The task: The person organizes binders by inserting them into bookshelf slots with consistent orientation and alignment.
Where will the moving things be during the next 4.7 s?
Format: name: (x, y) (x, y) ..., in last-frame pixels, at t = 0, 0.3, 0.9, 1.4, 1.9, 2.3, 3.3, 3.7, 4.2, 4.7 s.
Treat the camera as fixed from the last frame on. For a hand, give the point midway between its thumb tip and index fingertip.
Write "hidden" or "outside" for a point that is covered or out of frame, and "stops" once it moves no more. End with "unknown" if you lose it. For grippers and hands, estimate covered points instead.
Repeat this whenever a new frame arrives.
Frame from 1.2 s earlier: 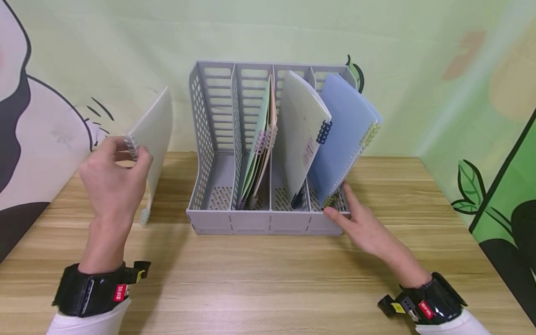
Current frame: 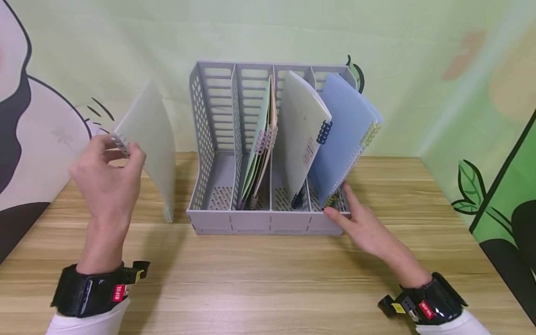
left hand: (136, 144) (132, 144) (124, 145) (123, 145) (125, 146) (130, 146) (137, 148) stops

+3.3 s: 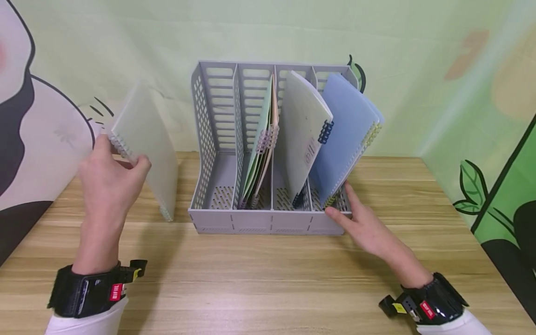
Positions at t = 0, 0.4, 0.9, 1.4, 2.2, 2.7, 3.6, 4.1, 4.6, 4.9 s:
left hand: (139, 147) (141, 149) (143, 150) (140, 151) (135, 152) (133, 150) (133, 146) (129, 144) stops

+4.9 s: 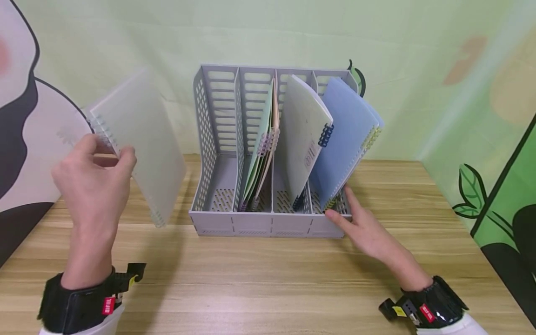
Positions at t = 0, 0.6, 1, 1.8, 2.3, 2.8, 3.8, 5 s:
translucent white ring binder: (144, 142) (145, 139) (143, 136) (145, 132) (145, 130) (139, 124) (125, 119) (155, 116)
left hand: (130, 145) (128, 141) (127, 144) (131, 148) (131, 148) (128, 149) (115, 147) (136, 141)

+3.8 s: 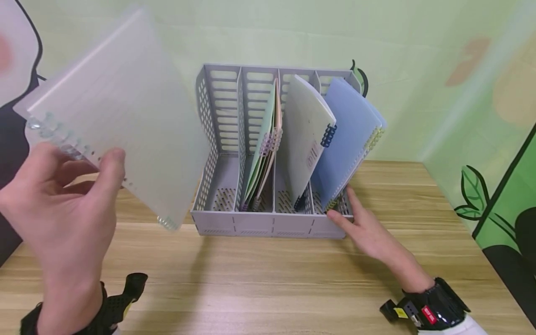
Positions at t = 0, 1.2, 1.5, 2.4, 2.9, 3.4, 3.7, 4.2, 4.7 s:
translucent white ring binder: (128, 118) (158, 115) (153, 110) (152, 101) (151, 96) (167, 95) (173, 96) (180, 101) (184, 106)
left hand: (118, 146) (139, 140) (133, 142) unknown

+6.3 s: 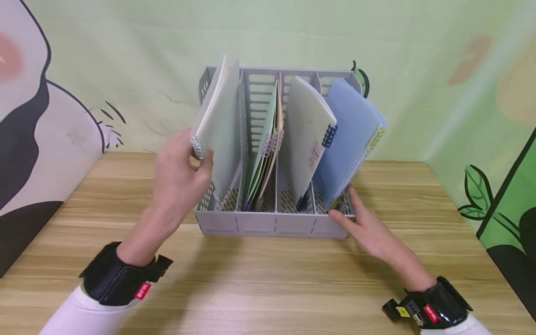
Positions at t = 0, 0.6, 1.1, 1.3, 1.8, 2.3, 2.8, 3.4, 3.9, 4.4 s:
translucent white ring binder: (220, 128) (225, 132) (225, 133) (225, 134) (227, 138) (228, 142) (228, 144) (231, 145) (238, 145) (238, 145)
left hand: (211, 146) (215, 150) (214, 148) (215, 152) (218, 156) (220, 153) (222, 148) (231, 157) (232, 163) (230, 166)

